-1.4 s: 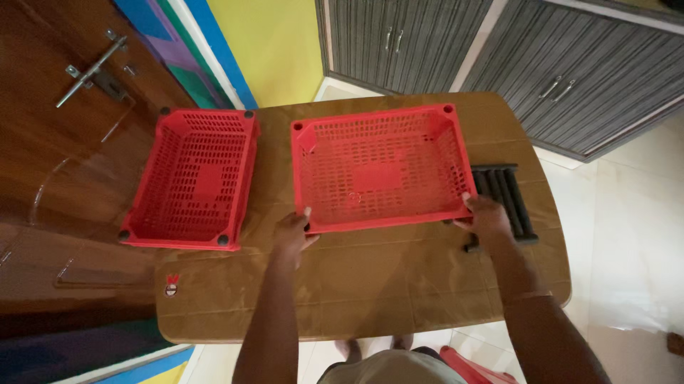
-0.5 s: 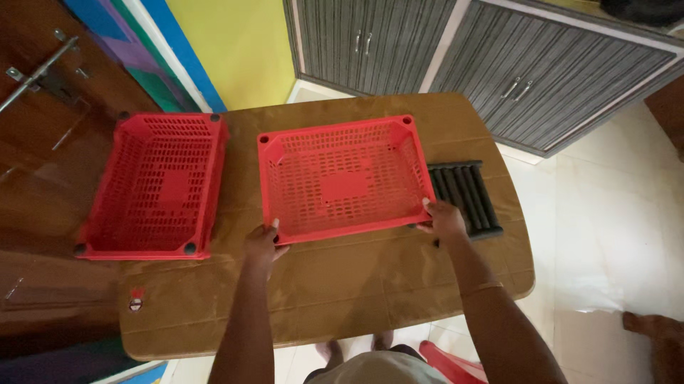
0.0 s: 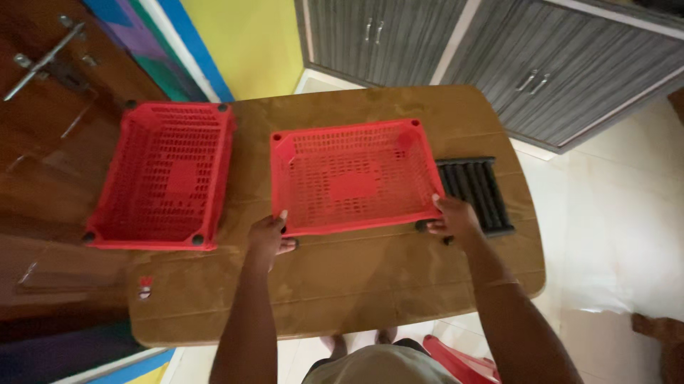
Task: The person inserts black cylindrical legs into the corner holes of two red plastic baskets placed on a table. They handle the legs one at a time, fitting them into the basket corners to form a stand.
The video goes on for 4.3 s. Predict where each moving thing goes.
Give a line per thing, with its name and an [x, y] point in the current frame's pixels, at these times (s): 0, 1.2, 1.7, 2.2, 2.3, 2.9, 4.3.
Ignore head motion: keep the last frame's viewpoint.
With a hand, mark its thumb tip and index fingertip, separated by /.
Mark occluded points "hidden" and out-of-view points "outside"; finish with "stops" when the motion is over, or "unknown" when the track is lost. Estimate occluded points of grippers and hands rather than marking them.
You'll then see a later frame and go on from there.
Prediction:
red perforated plastic basket: [354, 177] [349, 160] [352, 157] [353, 158] [352, 162] [355, 172] [360, 172]
short black cylindrical leg: [293, 242] [328, 250] [328, 250] [328, 250] [328, 250] [328, 250] [310, 244]
left hand: [285, 211]/[285, 217] [274, 202]/[269, 209] [269, 203]/[258, 229] [280, 199]/[273, 222] [280, 201]/[276, 218] [287, 209]/[284, 220] [296, 209]/[296, 225]
right hand: [437, 196]/[436, 200] [431, 195]/[444, 195] [448, 189]/[447, 193] [441, 188]/[447, 193] [435, 188]/[443, 194] [434, 196]/[444, 199] [316, 251]/[324, 233]

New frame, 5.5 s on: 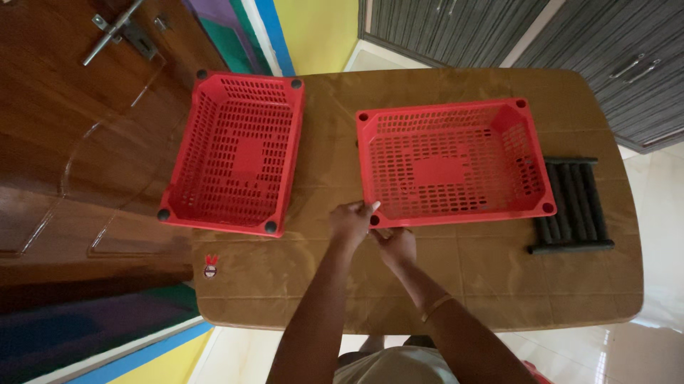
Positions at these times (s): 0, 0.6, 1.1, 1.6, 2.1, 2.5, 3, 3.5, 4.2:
red perforated plastic basket: [450, 163] [451, 163] [467, 162] [477, 161] [470, 161] [459, 161] [473, 160] [470, 162] [466, 162]
short black cylindrical leg: hidden hidden hidden hidden [624, 241] [628, 228] [620, 224] [599, 229] [577, 226]
left hand: [379, 202]/[372, 210] [383, 204]/[371, 209] [392, 200]/[370, 183] [461, 208]/[449, 193] [532, 219]/[525, 197] [512, 217]/[509, 210] [532, 209]/[522, 205] [521, 221]/[516, 213] [520, 220]/[515, 215]
right hand: [371, 228]/[380, 219] [443, 250]/[454, 232] [485, 244]/[481, 219] [481, 237]/[471, 225] [529, 239]/[535, 222] [536, 227]/[540, 217] [539, 224]/[541, 218] [535, 221]/[538, 215] [533, 220]/[537, 211]

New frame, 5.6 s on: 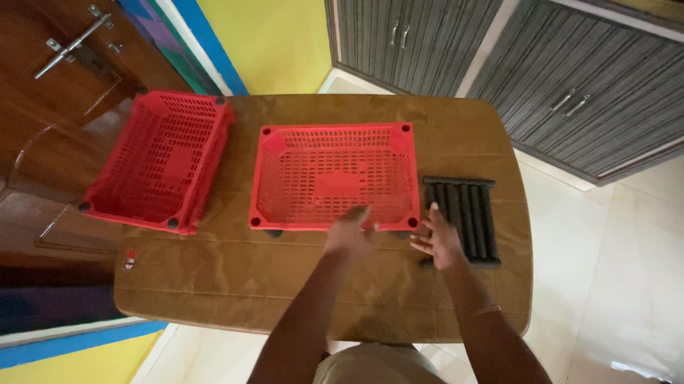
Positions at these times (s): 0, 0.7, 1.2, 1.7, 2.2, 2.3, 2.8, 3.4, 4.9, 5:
red perforated plastic basket: [336, 178] [336, 179] [334, 172] [338, 169] [333, 172] [335, 174] [335, 173] [332, 175] [321, 174] [322, 171]
left hand: [375, 222]/[369, 204] [260, 212]/[268, 214] [253, 209]/[260, 206] [261, 205]/[271, 210] [259, 206]/[263, 209] [262, 206]/[263, 207] [264, 207]/[248, 208] [267, 208]/[256, 187] [272, 230]/[262, 187] [273, 228]/[267, 195]
right hand: [434, 209]/[429, 213] [423, 210]/[412, 207] [423, 212]/[411, 209] [428, 210]/[418, 205] [419, 210]/[414, 218] [411, 217]/[420, 214] [414, 210]/[428, 204] [412, 214]/[419, 196] [412, 199]/[423, 201] [412, 206]/[424, 195]

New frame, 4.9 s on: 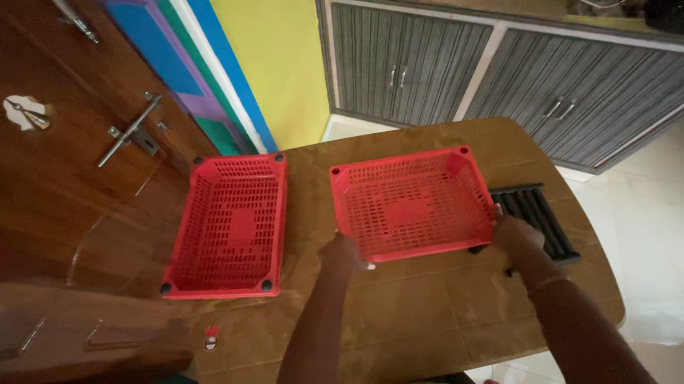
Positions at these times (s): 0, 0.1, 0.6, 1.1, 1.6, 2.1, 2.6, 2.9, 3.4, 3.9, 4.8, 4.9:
red perforated plastic basket: [411, 205] [412, 202] [413, 201] [415, 199] [416, 200] [422, 199] [421, 205] [418, 207] [425, 207] [417, 207] [412, 206] [411, 207]
short black cylindrical leg: [477, 249] [477, 249] [477, 249] [477, 249] [477, 249] [477, 249] [477, 249] [477, 249] [486, 252] [492, 252] stops
left hand: [371, 270]/[345, 231] [371, 268]/[351, 238] [371, 269]/[355, 246] [374, 267]/[356, 243] [372, 268]/[354, 248] [371, 267]/[351, 256] [370, 272]/[346, 243] [366, 267]/[329, 247] [446, 270]/[442, 260] [488, 248]/[483, 234] [480, 250]/[475, 244] [479, 251]/[474, 244]
right hand: [494, 213]/[499, 214] [496, 219]/[500, 208] [501, 223]/[501, 201] [503, 222]/[504, 200] [500, 220]/[504, 202] [497, 223]/[496, 210] [491, 244]/[485, 217] [490, 242]/[479, 222] [492, 252]/[488, 244] stops

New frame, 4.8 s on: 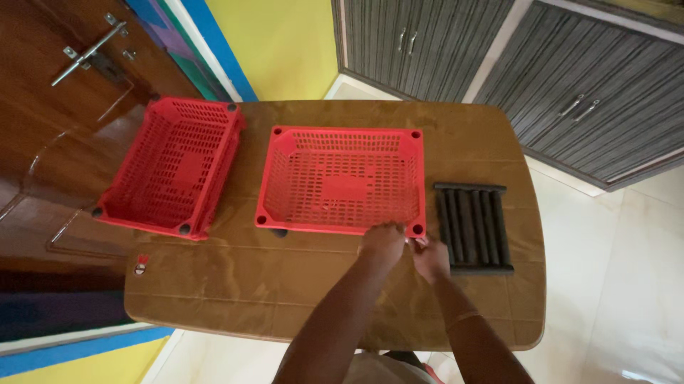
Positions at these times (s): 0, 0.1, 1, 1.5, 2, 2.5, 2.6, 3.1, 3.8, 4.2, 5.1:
short black cylindrical leg: [279, 231] [279, 231] [279, 231] [279, 231] [279, 231] [284, 240] [284, 239] [290, 241] hidden hidden [281, 235]
left hand: [396, 238]/[396, 230] [396, 238]/[395, 230] [395, 238]/[399, 229] [363, 240]/[363, 225] [260, 218]/[259, 219] [271, 223]/[267, 235] [270, 222]/[268, 234] [266, 224]/[261, 235] [270, 223]/[268, 233] [274, 221]/[269, 233] [267, 225]/[259, 219]
right hand: [409, 239]/[414, 235] [408, 239]/[412, 233] [409, 239]/[415, 232] [411, 240]/[420, 236] [340, 268]/[345, 266] [276, 248]/[287, 232] [276, 244]/[287, 225] [284, 240]/[294, 234] [288, 255]/[303, 236] [356, 275]/[359, 267] [428, 260]/[432, 256]

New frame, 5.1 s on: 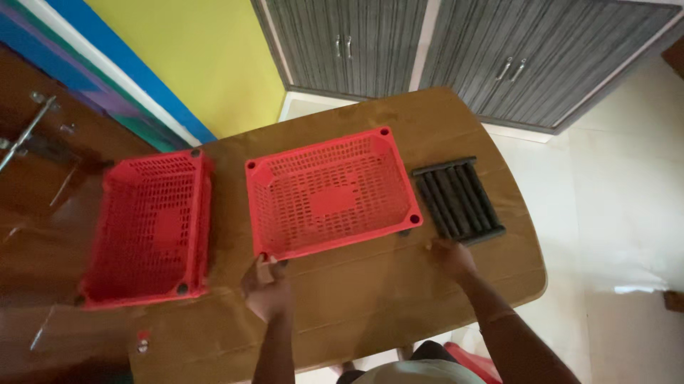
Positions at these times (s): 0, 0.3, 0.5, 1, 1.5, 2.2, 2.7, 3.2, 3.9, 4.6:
left hand: [271, 261]/[261, 257] [374, 243]/[371, 229] [403, 238]/[400, 222] [397, 233]/[399, 224] [398, 234]/[399, 227] [400, 232]/[398, 226] [399, 227]/[396, 228] [399, 232]/[397, 227] [399, 234]/[399, 229] [397, 237]/[396, 220]
right hand: [429, 247]/[432, 243] [420, 236]/[422, 220] [409, 236]/[409, 220] [414, 232]/[410, 224] [410, 228]/[413, 218] [408, 233]/[415, 225] stops

